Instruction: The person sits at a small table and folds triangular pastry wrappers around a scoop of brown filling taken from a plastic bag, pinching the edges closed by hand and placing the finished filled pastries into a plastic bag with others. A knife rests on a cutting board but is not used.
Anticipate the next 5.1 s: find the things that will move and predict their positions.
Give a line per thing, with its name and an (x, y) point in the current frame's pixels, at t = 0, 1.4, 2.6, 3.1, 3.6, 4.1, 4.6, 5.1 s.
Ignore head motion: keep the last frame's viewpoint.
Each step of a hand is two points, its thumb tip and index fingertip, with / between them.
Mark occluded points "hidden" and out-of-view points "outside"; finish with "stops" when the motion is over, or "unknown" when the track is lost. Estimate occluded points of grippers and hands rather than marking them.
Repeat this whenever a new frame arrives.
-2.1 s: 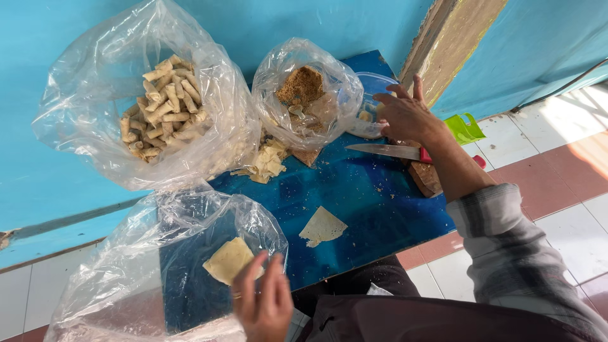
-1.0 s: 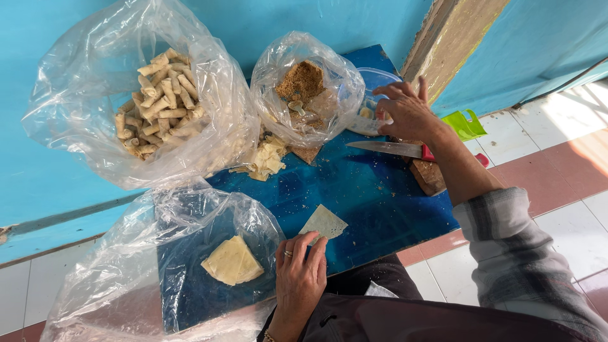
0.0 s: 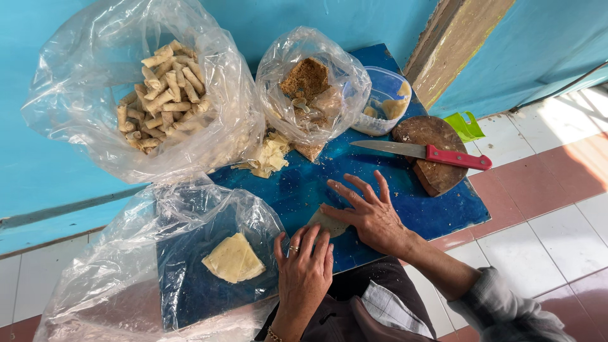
small pale plastic spoon: (304, 106) (297, 105) (303, 71) (306, 84) (336, 151) (341, 216) stops
left hand: (331, 249)/(326, 234) (321, 253)/(318, 237) (325, 252)/(323, 240) (323, 252)/(324, 238) (303, 241)/(305, 229) (318, 234)/(319, 217) (321, 238)/(323, 222) (323, 242)/(327, 223)
right hand: (350, 217)/(323, 208) (303, 116)/(309, 103) (314, 76)/(306, 65) (326, 81)/(318, 77) (370, 145)/(359, 144) (371, 217)/(361, 211) (372, 222)/(361, 215) (373, 228)/(363, 219)

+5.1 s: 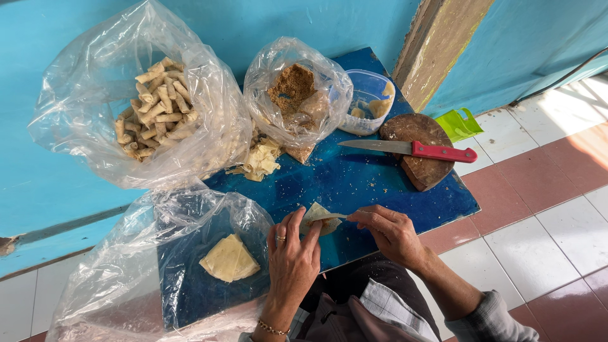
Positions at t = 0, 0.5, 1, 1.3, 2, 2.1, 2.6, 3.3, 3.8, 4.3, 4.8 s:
small pale plastic spoon: (332, 217) (336, 201) (288, 104) (291, 111) stops
left hand: (316, 240)/(319, 222) (305, 239)/(301, 225) (295, 235)/(294, 229) (303, 231)/(297, 229) (308, 226)/(303, 211) (310, 227)/(305, 210) (309, 236)/(306, 213) (310, 228)/(312, 214) (310, 227)/(309, 217) (310, 215)/(310, 213) (307, 226)/(306, 216)
right hand: (363, 224)/(352, 215) (370, 203)/(361, 198) (286, 116)/(283, 103) (326, 188)/(329, 181) (330, 225)/(331, 217) (329, 227)/(328, 219) (328, 235)/(329, 218) (320, 238)/(313, 223) (316, 221)/(313, 219) (317, 220)/(318, 211) (315, 219)/(311, 216)

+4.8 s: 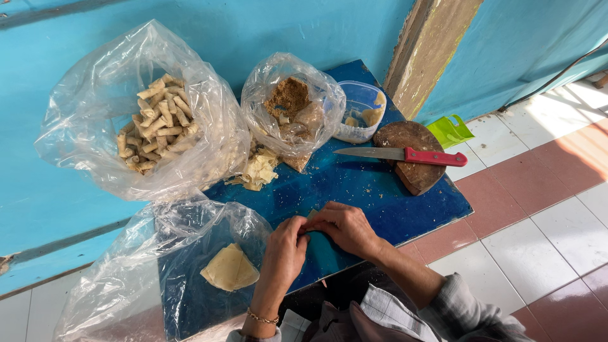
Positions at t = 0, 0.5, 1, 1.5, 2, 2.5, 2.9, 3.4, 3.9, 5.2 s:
thin triangular pastry wrapper: (311, 222) (313, 219) (314, 222) (315, 231) (317, 233) (316, 230) (313, 226) (311, 227) hidden hidden
thin triangular pastry wrapper: (230, 268) (230, 268) (230, 268) (230, 268) (230, 268) (230, 268) (230, 268) (230, 268) (230, 268) (280, 255)
left hand: (307, 235)/(306, 224) (308, 222)/(306, 224) (315, 230)/(312, 220) (313, 238)/(310, 230) (313, 244)/(311, 233) (312, 241)/(310, 229) (311, 237)/(308, 226) (305, 232)/(303, 235) (219, 296)/(220, 291) (272, 256)/(274, 253)
right hand: (314, 227)/(310, 224) (318, 230)/(315, 221) (318, 219)/(318, 216) (320, 237)/(318, 230) (322, 232)/(322, 224) (318, 234)/(318, 223) (322, 231)/(317, 218) (319, 244)/(313, 223) (197, 126)/(158, 114) (293, 243)/(286, 237)

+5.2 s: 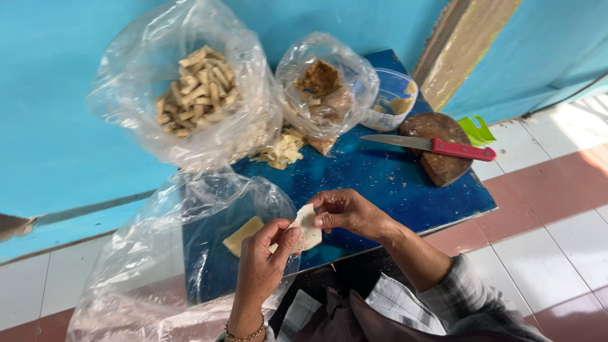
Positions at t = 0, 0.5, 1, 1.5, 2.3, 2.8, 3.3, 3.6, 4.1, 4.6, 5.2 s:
thin triangular pastry wrapper: (304, 230) (330, 193) (341, 220) stops
left hand: (297, 230)/(297, 228) (318, 206)/(321, 198) (342, 245)/(337, 231) (347, 247)/(342, 234) (348, 247)/(342, 237) (344, 244)/(338, 229) (345, 244)/(339, 230) (346, 244)/(339, 231) (345, 244)/(339, 231) (343, 247)/(339, 235) (340, 246)/(336, 236)
right hand: (316, 220)/(309, 215) (343, 198)/(343, 192) (380, 202)/(370, 194) (392, 141)/(391, 126) (386, 138)/(381, 124) (369, 206)/(347, 200) (360, 214)/(339, 201) (361, 215)/(342, 206) (368, 218)/(347, 208) (318, 116)/(317, 97) (331, 87)/(329, 90)

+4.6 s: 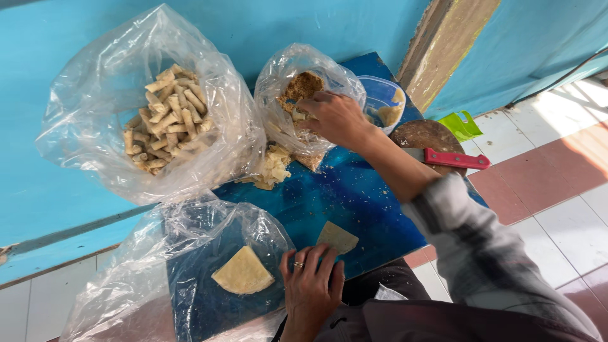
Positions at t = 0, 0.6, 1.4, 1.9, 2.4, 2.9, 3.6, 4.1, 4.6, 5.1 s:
small pale plastic spoon: (300, 115) (302, 105) (316, 106) (317, 104) (297, 105) (324, 117) (343, 231) (345, 231) (315, 113) (305, 116)
left hand: (339, 263)/(334, 252) (335, 263)/(331, 252) (337, 263)/(332, 254) (335, 262)/(331, 252) (334, 261)/(330, 252) (333, 261)/(332, 251) (324, 238)/(315, 222) (320, 248)/(311, 230) (318, 258)/(309, 250) (320, 255)/(313, 253)
right hand: (304, 126)/(302, 105) (316, 94)/(314, 97) (333, 102)/(329, 101) (333, 101)/(330, 99) (306, 103)/(302, 106) (351, 113)/(344, 114) (366, 234)/(359, 225) (371, 234)/(362, 225) (333, 111)/(327, 101) (349, 229)/(349, 218)

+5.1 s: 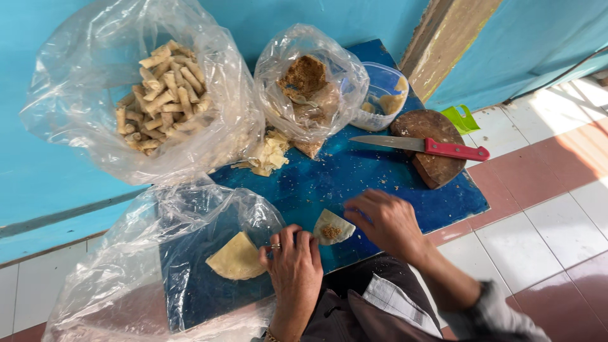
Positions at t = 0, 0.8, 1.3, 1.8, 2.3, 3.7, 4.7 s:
thin triangular pastry wrapper: (332, 228) (333, 227) (328, 227) (326, 224) (319, 226) (323, 219) (319, 215)
left hand: (316, 242)/(309, 240) (325, 242)/(322, 230) (322, 249)/(323, 236) (317, 241)/(319, 231) (317, 232)/(315, 223) (322, 233)/(320, 223) (320, 221)/(315, 206)
right hand: (346, 217)/(346, 206) (350, 234)/(357, 221) (334, 246)/(338, 233) (330, 247)/(330, 231) (325, 230)/(330, 220) (327, 224)/(330, 218) (330, 220)/(326, 210)

